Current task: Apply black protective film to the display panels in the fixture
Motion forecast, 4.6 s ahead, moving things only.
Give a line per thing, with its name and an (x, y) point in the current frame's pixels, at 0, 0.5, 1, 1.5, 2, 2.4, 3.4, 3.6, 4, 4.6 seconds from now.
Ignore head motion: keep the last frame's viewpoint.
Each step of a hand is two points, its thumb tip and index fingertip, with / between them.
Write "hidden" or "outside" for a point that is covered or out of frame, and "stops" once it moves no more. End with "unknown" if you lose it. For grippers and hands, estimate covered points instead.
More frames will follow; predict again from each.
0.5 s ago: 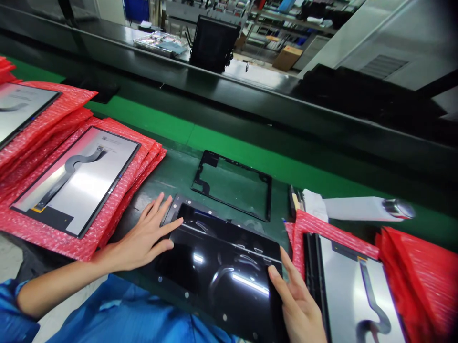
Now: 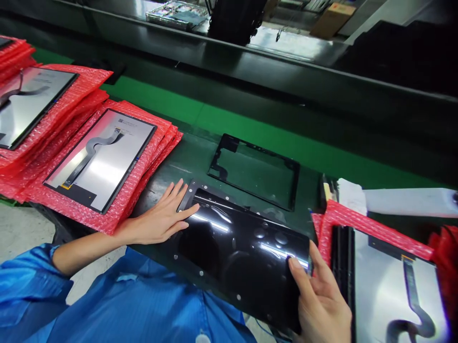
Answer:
black glossy display panel: (242, 257) (235, 251) (224, 243) (216, 246) (214, 236) (213, 237) (228, 246) (234, 249) (278, 106) (194, 89)
left hand: (185, 225)/(202, 206) (181, 241)/(199, 207) (203, 220)/(203, 190) unknown
right hand: (288, 254)/(308, 246) (288, 258)/(296, 246) (288, 233)/(296, 227) (283, 232)/(296, 224) (280, 311)/(294, 270) (270, 298)/(295, 261) (253, 225)/(243, 209) (252, 223)/(248, 203) (417, 173)/(437, 143) outside

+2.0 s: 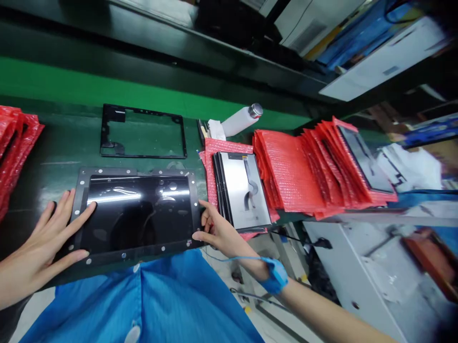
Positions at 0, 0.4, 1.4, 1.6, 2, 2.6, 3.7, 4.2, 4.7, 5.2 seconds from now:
black glossy display panel: (137, 214) (139, 215) (143, 217) (144, 217) (89, 58) (20, 56) outside stops
black glossy display panel: (245, 191) (245, 191) (245, 191) (245, 191) (245, 191) (245, 191) (249, 205) (226, 213) (201, 221) (144, 225)
thin black plastic frame: (143, 131) (143, 131) (143, 131) (143, 131) (143, 131) (143, 131) (151, 216) (145, 215) (111, 212) hidden
left hand: (82, 246)/(91, 209) (90, 241)/(96, 206) (110, 266)/(78, 210) (109, 271)/(81, 213) (45, 85)/(42, 83) outside (103, 252)/(111, 234) (106, 254)/(109, 236) (101, 237)/(111, 214) (100, 234)/(98, 197)
right hand: (195, 237)/(197, 202) (189, 232)/(196, 196) (154, 187)/(143, 178) (148, 187)/(143, 171) (188, 97)/(194, 71) (260, 219)/(260, 203) (245, 234)/(254, 216) unknown

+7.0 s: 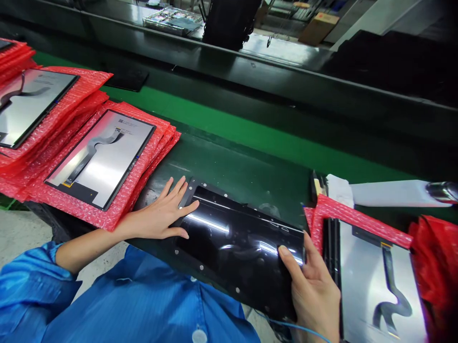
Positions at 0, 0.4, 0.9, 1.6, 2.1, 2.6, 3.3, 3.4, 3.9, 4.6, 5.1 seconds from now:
black glossy display panel: (240, 252) (240, 249) (233, 239) (225, 238) (222, 231) (221, 234) (233, 238) (232, 237) (228, 238) (235, 246) (282, 237)
left hand: (187, 234)/(201, 203) (184, 238)/(201, 202) (190, 223)/(199, 198) (199, 210)/(204, 186) (174, 235)/(190, 206) (179, 234)/(192, 205) (185, 238)/(191, 202) (184, 239)/(191, 202) (186, 250)/(190, 202) (186, 250)/(189, 203) (211, 222)/(213, 196)
right hand: (280, 245)/(303, 234) (277, 245)/(294, 235) (296, 235)/(292, 224) (279, 228)/(292, 224) (282, 297)/(288, 257) (266, 287)/(294, 255) (305, 238)/(296, 224) (312, 237)/(306, 221) (265, 220)/(250, 202) (262, 216)/(250, 197) (357, 222)/(339, 205)

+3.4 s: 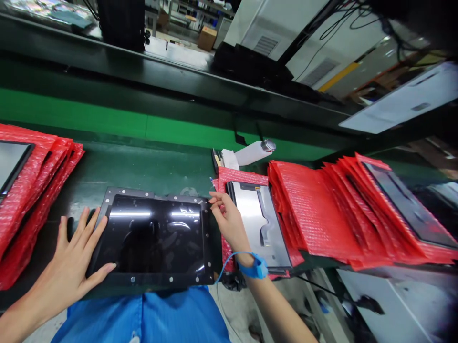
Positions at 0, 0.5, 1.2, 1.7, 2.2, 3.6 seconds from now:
black glossy display panel: (154, 235) (146, 236) (147, 246) (168, 222) (119, 105) hidden
thin black plastic frame: (248, 138) (248, 138) (248, 138) (248, 138) (248, 138) (239, 167)
left hand: (113, 259)/(108, 218) (118, 270)/(107, 219) (117, 270)/(104, 220) (114, 235)/(114, 207) (92, 80)/(90, 84) (160, 172)/(158, 153)
right hand: (214, 204)/(209, 193) (179, 206)/(164, 196) (175, 204)/(162, 191) (200, 192)/(191, 182) (271, 226)/(272, 207) (250, 269)/(282, 246)

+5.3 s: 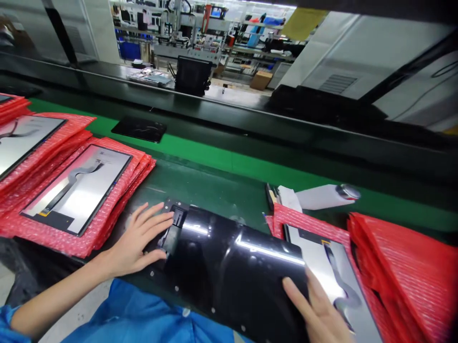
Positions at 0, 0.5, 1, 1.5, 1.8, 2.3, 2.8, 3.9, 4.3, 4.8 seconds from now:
black glossy display panel: (240, 274) (204, 256) (205, 257) (203, 254) (205, 257) (205, 263) (208, 262) (204, 254) (197, 252) (196, 251)
left hand: (165, 252)/(173, 222) (163, 247)/(174, 219) (164, 246)/(174, 217) (164, 246)/(173, 217) (164, 246)/(174, 218) (159, 234)/(172, 218) (159, 261)/(174, 222) (170, 223)/(183, 204) (173, 222)/(184, 201) (161, 242)/(171, 217)
right hand: (289, 276)/(299, 257) (248, 252)/(267, 241) (246, 252)/(265, 241) (243, 253)/(263, 240) (244, 253)/(263, 243) (239, 255)/(263, 242) (241, 262)/(256, 249) (253, 243)/(258, 234) (251, 242)/(257, 233) (247, 306)/(259, 268)

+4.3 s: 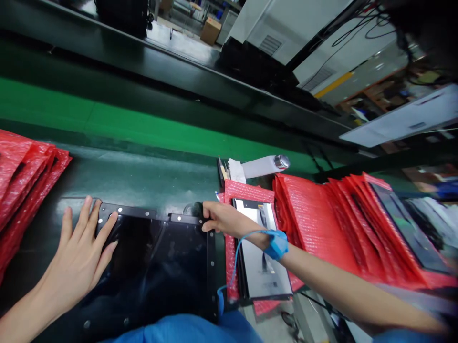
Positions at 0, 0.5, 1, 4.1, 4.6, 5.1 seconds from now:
black glossy display panel: (147, 274) (150, 298) (154, 277) hidden hidden hidden
stack of panels in red bubble bags: (21, 191) (21, 191) (21, 191) outside outside (34, 203)
left hand: (112, 241)/(120, 214) (96, 278)/(105, 240) (92, 293)/(101, 249) unknown
right hand: (204, 228)/(209, 219) (203, 297)/(212, 250) (198, 297)/(215, 246) unknown

